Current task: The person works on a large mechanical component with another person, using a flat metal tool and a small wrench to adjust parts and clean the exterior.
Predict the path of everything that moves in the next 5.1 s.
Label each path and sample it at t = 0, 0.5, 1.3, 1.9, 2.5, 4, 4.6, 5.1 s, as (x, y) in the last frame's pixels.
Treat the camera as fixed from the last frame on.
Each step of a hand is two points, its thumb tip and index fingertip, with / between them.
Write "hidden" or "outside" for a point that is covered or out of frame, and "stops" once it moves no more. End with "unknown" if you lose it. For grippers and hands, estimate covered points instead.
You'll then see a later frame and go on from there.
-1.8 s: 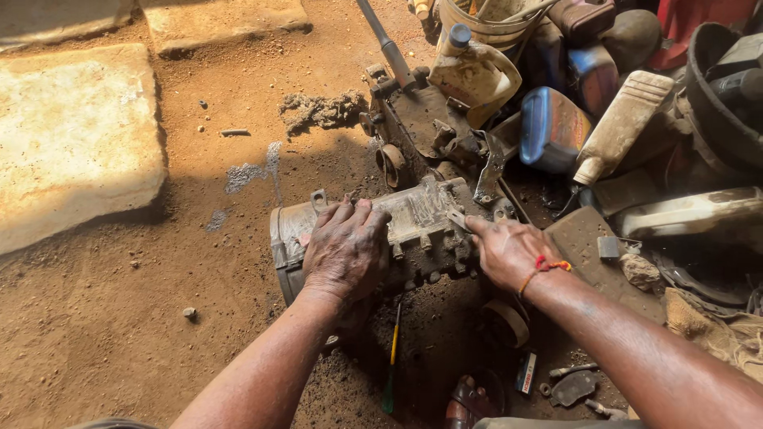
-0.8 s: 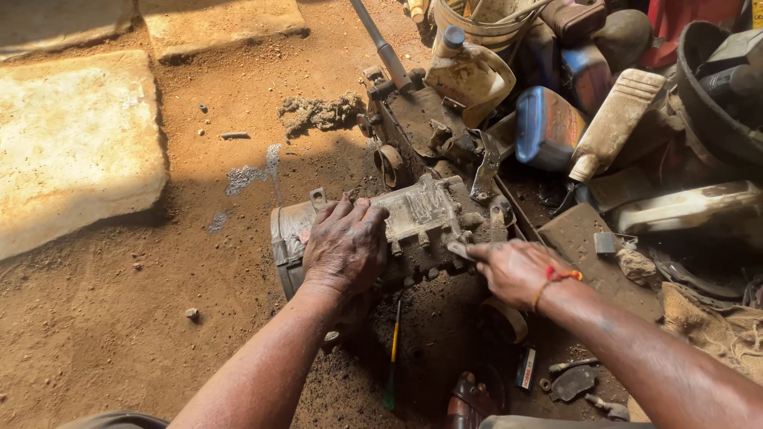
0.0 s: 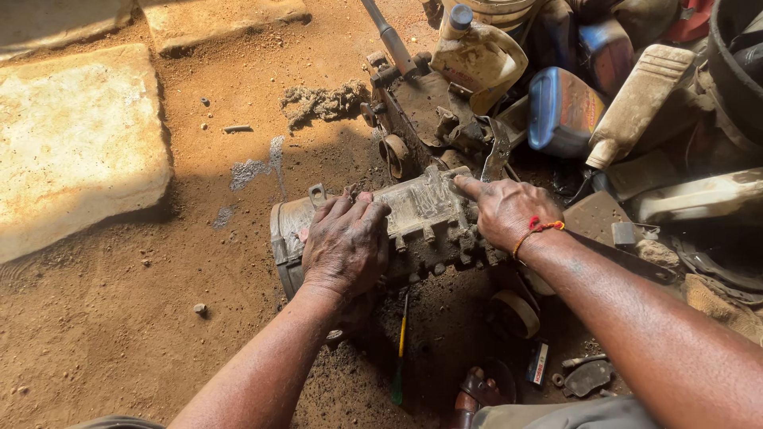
flat metal hacksaw blade: (593, 248) (587, 242) (460, 213) (586, 251) (468, 190) (602, 257) (579, 249) (580, 193)
right hand: (495, 204)/(459, 178) (489, 208)/(458, 185) (473, 223)/(455, 198) (480, 218)/(461, 192) (496, 201)/(469, 178) (500, 210)/(474, 178) (475, 216)/(449, 202) (481, 193)/(463, 192)

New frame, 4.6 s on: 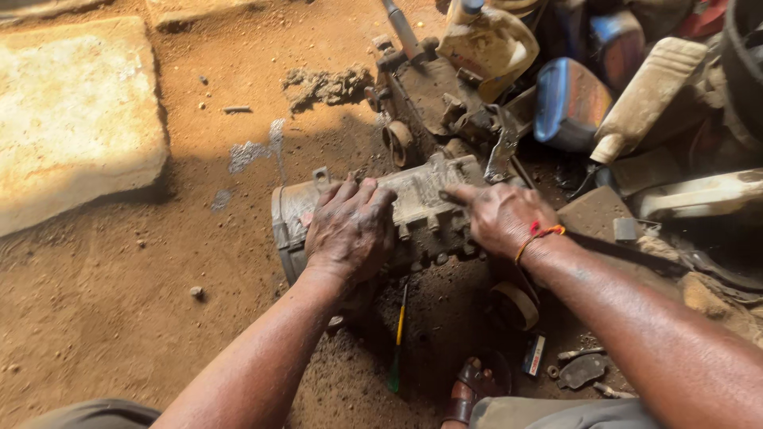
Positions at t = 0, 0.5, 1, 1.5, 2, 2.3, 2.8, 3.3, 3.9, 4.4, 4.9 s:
flat metal hacksaw blade: (588, 243) (591, 187) (594, 183) (586, 163) (587, 182) (583, 182) (565, 107) (555, 128) (566, 111) (588, 140) (569, 155)
left hand: (387, 207)/(390, 197) (391, 212)/(390, 195) (393, 212)/(392, 197) (391, 210)/(395, 196) (404, 224)/(393, 197) (395, 214)/(389, 199) stops
right hand: (483, 207)/(457, 192) (490, 184)/(471, 182) (472, 190)/(473, 183) (473, 195)/(453, 186) (462, 201)/(457, 185) (465, 194)/(457, 182) (468, 174)/(452, 189) (480, 193)/(446, 195) (477, 188)/(459, 191) (480, 182)/(472, 196) (462, 194)/(453, 198)

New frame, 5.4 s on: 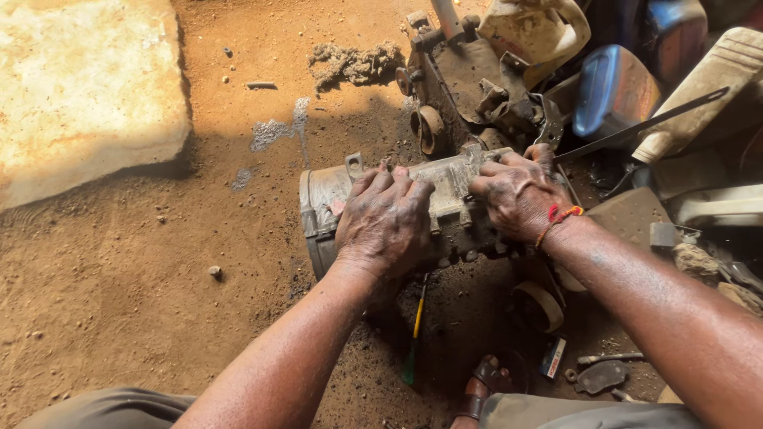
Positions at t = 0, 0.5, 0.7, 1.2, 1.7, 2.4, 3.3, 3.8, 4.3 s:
flat metal hacksaw blade: (608, 139) (617, 158) (619, 152) (623, 159) (636, 145) (621, 118) (628, 144) (614, 124) (616, 127)
right hand: (493, 192)/(477, 198) (500, 195)/(492, 199) (493, 198)/(484, 199) (493, 196)/(479, 197) (516, 178)/(501, 189) (513, 187)/(489, 188) (517, 169)/(508, 170) (494, 173)/(486, 180) (499, 175)/(486, 176)

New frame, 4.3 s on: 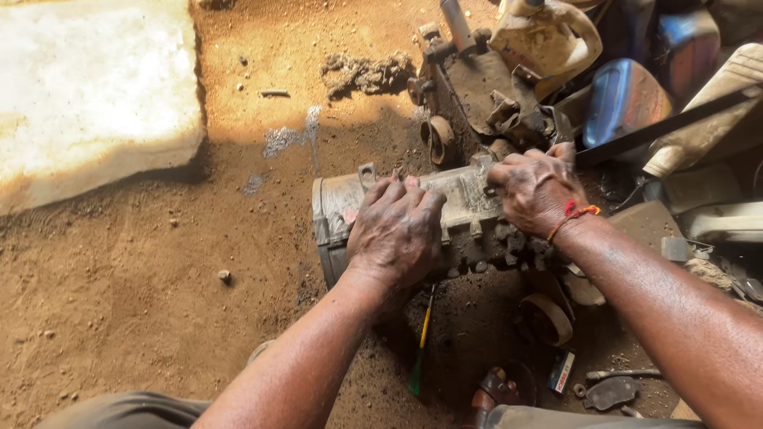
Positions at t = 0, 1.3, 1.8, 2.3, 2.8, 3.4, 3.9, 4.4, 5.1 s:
flat metal hacksaw blade: (629, 141) (625, 134) (626, 161) (619, 150) (626, 138) (604, 151) (597, 183) (551, 115) (667, 272)
small dirty pinkish rag: (351, 216) (354, 213) (354, 217) (349, 211) (352, 215) (352, 215) (346, 218) (352, 211) (441, 196)
left hand: (430, 214)/(432, 200) (436, 217)/(434, 196) (434, 217)/(437, 199) (432, 216)/(435, 196) (430, 215)/(432, 200) (429, 210)/(435, 197) (431, 215)/(431, 200) (432, 214)/(436, 198) (456, 93)/(452, 86)
right hand: (509, 187)/(495, 187) (498, 191)/(493, 188) (494, 200)/(494, 194) (487, 197)/(490, 199) (493, 196)/(492, 198) (483, 205)/(481, 189) (479, 199)/(486, 181) (558, 122)/(559, 119) (744, 140)/(711, 140)

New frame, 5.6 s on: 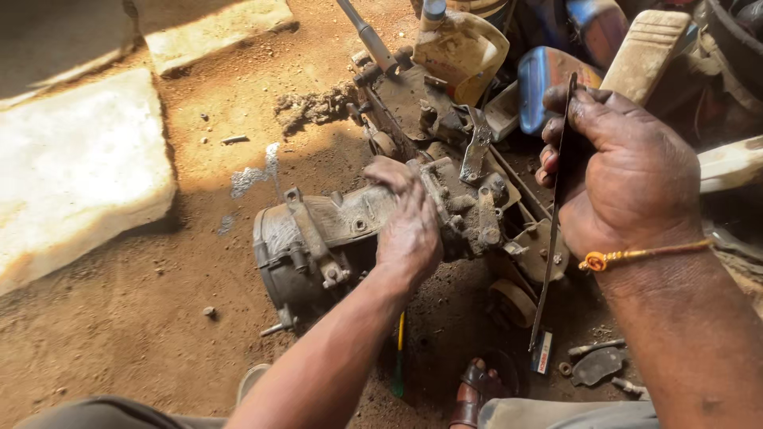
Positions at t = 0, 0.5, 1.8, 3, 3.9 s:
flat metal hacksaw blade: (556, 212) (582, 207) (458, 178) (626, 261) (650, 256)
small dirty pinkish rag: (387, 174) (382, 138) hidden hidden (432, 288)
left hand: (427, 214)/(420, 197) (422, 164)/(422, 163) (418, 246)/(416, 239) (381, 212)/(376, 213) (416, 264)/(410, 276)
right hand: (588, 91)/(560, 95) (626, 87)/(595, 86) (473, 196)/(456, 177) (469, 173)/(457, 151) (481, 151)/(471, 126)

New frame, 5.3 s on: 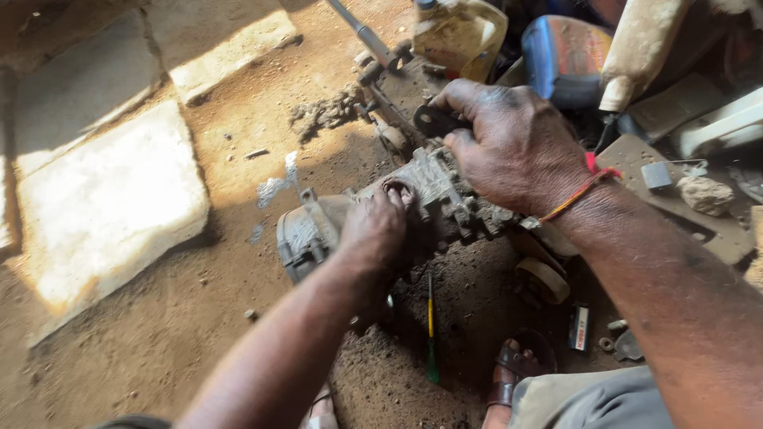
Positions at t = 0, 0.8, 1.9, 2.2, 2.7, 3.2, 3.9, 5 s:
flat metal hacksaw blade: (650, 207) (643, 212) (639, 212) (643, 209) (633, 207) (642, 204) (461, 125) (524, 323)
small dirty pinkish rag: (397, 193) (307, 196) (250, 248) (303, 224) (320, 280) (298, 215) (328, 169) (349, 181)
left hand: (394, 226)/(384, 196) (318, 208)/(330, 203) (255, 255)/(265, 266) (307, 245)/(316, 222) (329, 331)/(338, 305) (299, 233)/(305, 235) (322, 176)/(337, 167) (335, 199)/(329, 184)
right hand: (453, 138)/(444, 115) (442, 150)/(435, 127) (444, 145)/(429, 121) (436, 151)/(423, 135) (429, 151)/(425, 136) (442, 148)/(427, 133) (470, 144)/(468, 117) (479, 219)/(482, 186)

